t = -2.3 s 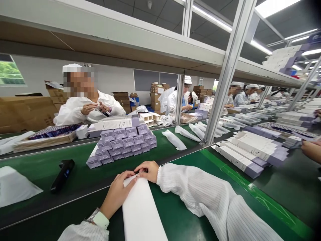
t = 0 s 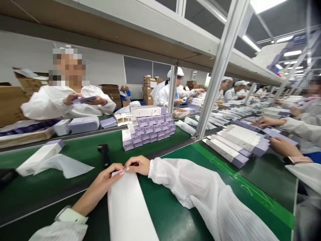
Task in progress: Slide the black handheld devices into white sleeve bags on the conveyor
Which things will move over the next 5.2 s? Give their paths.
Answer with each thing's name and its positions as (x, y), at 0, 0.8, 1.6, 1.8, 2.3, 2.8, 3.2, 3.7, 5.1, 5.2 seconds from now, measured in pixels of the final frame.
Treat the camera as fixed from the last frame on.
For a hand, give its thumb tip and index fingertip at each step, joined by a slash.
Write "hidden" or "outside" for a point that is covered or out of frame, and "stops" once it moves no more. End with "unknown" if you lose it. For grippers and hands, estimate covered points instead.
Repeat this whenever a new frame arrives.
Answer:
black handheld device: (104, 155) (119, 147) (123, 144) (121, 143) hidden hidden hidden hidden hidden hidden
white sleeve bag: (129, 208) (122, 204) (108, 199) (126, 186) hidden (146, 136) (186, 124) stops
black handheld device: (6, 178) (6, 178) (6, 178) (6, 178) (6, 178) (6, 178) (96, 158) (117, 140) hidden hidden
white sleeve bag: hidden hidden hidden (115, 208) (115, 208) (124, 198) (125, 206) (124, 208) (130, 142) (130, 144)
left hand: (126, 174)/(126, 177) (123, 173)/(120, 179) (119, 157)/(119, 165) (117, 147)/(117, 154) (115, 133)/(115, 139) (121, 176)/(120, 178) (124, 178)/(121, 183) (122, 181)/(123, 183) (127, 174)/(124, 178) (127, 176)/(123, 181)
right hand: (127, 173)/(128, 173) (115, 155)/(120, 144) (125, 141)/(126, 136) (126, 142)/(121, 143) (131, 174)/(117, 162) (146, 132)/(148, 131) (104, 154)/(106, 150) (119, 145)/(126, 131) (132, 137)/(134, 131) (132, 139)/(134, 131)

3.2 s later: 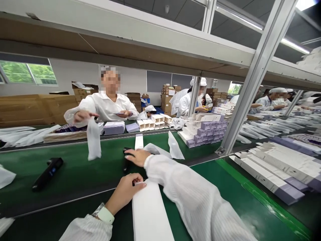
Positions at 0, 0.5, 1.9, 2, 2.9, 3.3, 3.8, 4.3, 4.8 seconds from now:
black handheld device: (126, 159) (147, 147) hidden hidden hidden hidden hidden hidden hidden
white sleeve bag: (151, 213) (153, 215) (155, 148) (155, 150) (187, 143) stops
black handheld device: (48, 174) (48, 174) (48, 174) (48, 174) (146, 151) (166, 165) hidden hidden hidden
white sleeve bag: hidden hidden (151, 211) (150, 209) (149, 214) (158, 222) (161, 198) (155, 154) (193, 141)
left hand: (146, 182)/(143, 187) (145, 185)/(144, 187) (148, 179)/(145, 182) (148, 181)/(144, 184) (147, 178)/(145, 180) (148, 180)/(143, 183) (145, 156)/(140, 165) (136, 162)/(134, 155) (144, 184)/(144, 185)
right hand: (129, 155)/(130, 151) (143, 149)/(149, 136) (153, 142)/(155, 136) (152, 144)/(155, 136) (148, 151)/(154, 137) (147, 156)/(151, 140) (149, 148)/(142, 162) (148, 155)/(149, 147) (126, 156)/(125, 147)

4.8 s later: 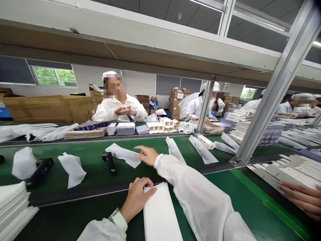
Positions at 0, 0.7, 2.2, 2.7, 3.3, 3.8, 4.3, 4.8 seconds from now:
black handheld device: (110, 162) (164, 157) hidden hidden hidden hidden hidden hidden
white sleeve bag: (161, 214) (164, 223) (170, 156) (192, 154) stops
black handheld device: (40, 172) (40, 172) (40, 172) (40, 172) (146, 149) (185, 163) stops
white sleeve bag: hidden hidden (168, 221) (158, 207) (163, 207) (180, 230) (178, 228) (177, 222)
left hand: (156, 188)/(155, 190) (156, 185)/(155, 187) (153, 177)/(151, 178) (154, 183)/(154, 189) (155, 183)/(154, 185) (156, 186)/(156, 187) (156, 190)/(157, 190) (156, 191)/(158, 191)
right hand: (138, 157)/(137, 149) (159, 155)/(164, 142) (161, 147)/(164, 143) (137, 150)/(138, 144) (141, 153)/(147, 142) (163, 162)/(167, 141) (164, 164)/(167, 144) (163, 166)/(166, 145)

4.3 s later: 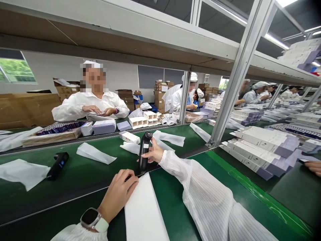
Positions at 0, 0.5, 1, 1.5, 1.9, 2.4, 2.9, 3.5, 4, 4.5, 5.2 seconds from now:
white sleeve bag: (144, 210) (144, 205) (143, 210) (147, 190) (147, 148) (192, 134) stops
black handheld device: (58, 165) (58, 165) (58, 165) (58, 165) (58, 165) (58, 165) (129, 136) (132, 160) hidden hidden hidden
white sleeve bag: hidden hidden hidden (134, 209) (134, 209) (135, 199) (138, 198) (139, 204) hidden (148, 136) (178, 134)
black handheld device: hidden hidden (13, 175) (13, 175) (13, 175) (13, 175) (13, 175) (13, 175) (13, 175) (13, 175) (125, 136)
left hand: (136, 182)/(138, 182) (136, 183)/(139, 182) (136, 184)/(136, 185) (132, 156)/(131, 161) (131, 173)/(129, 169) (135, 179)/(133, 183) (132, 180)/(133, 181) (135, 183)/(133, 184) (131, 155)/(128, 160) (137, 177)/(134, 177) (133, 175)/(134, 172)
right hand: (142, 157)/(146, 137) (141, 158)/(145, 139) (139, 159)/(143, 140) (144, 151)/(134, 160) (145, 147)/(147, 137) (119, 150)/(119, 144) (133, 144)/(136, 136) (134, 157)/(139, 138) (143, 145)/(127, 155) (147, 135)/(150, 129) (127, 145)/(132, 137)

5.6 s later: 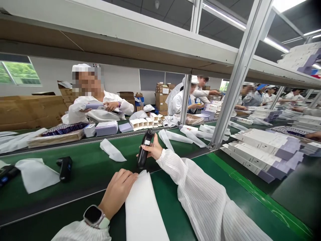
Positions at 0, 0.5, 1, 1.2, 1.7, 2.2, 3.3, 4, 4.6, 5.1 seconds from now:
white sleeve bag: (144, 208) (148, 210) (150, 192) (136, 187) (152, 144) (199, 135) stops
black handheld device: (65, 168) (65, 168) (65, 168) (65, 168) (65, 168) (106, 155) (147, 155) hidden hidden hidden
white sleeve bag: hidden hidden hidden hidden (135, 200) (131, 208) (146, 218) (147, 197) (152, 130) (189, 139)
black handheld device: (7, 175) (7, 175) (7, 175) (7, 175) (7, 175) (7, 175) (7, 175) (7, 175) (7, 175) (135, 146)
white sleeve bag: hidden hidden hidden hidden hidden hidden hidden hidden (143, 201) (145, 207)
left hand: (136, 180)/(138, 177) (137, 180)/(135, 180) (137, 162)/(129, 170) (138, 152)/(132, 160) (139, 171)/(136, 176) (136, 180)/(135, 179) (138, 180)/(138, 182) (137, 155)/(133, 163) (141, 181)/(137, 181) (139, 179)/(136, 182)
right hand: (143, 148)/(150, 133) (141, 151)/(148, 135) (141, 145)/(135, 167) (147, 173)/(129, 164) (157, 140)/(160, 134) (111, 164)/(114, 161) (147, 144)/(154, 134) (139, 157)/(135, 169) (151, 136)/(149, 131) (132, 152)/(133, 148)

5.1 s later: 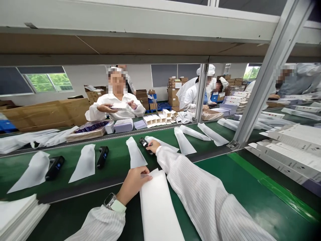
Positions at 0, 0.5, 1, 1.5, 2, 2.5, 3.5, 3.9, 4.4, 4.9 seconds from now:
black handheld device: (146, 145) (162, 161) hidden hidden hidden hidden hidden hidden hidden hidden
white sleeve bag: (158, 206) (161, 218) (163, 216) (173, 211) (166, 141) (199, 141) stops
black handheld device: (102, 157) (102, 157) (102, 157) (102, 157) (102, 157) (102, 157) (157, 149) (153, 151) hidden hidden
white sleeve bag: hidden hidden hidden hidden (158, 199) (157, 199) (160, 200) (165, 199) (162, 156) (162, 141)
left hand: (152, 175)/(149, 178) (153, 176)/(150, 176) (156, 168)/(147, 173) (156, 166)/(143, 170) (152, 164)/(150, 163) (156, 182)/(152, 178) (154, 175)/(151, 177) (156, 170)/(147, 176) (149, 159)/(148, 157) (155, 177)/(151, 178)
right hand: (145, 148)/(146, 144) (156, 140)/(162, 125) (147, 145)/(150, 144) (149, 143)/(148, 147) (174, 122)/(170, 124) (147, 142)/(147, 139) (155, 146)/(162, 131) (151, 147)/(154, 138) (164, 130)/(164, 134) (159, 133)/(160, 130)

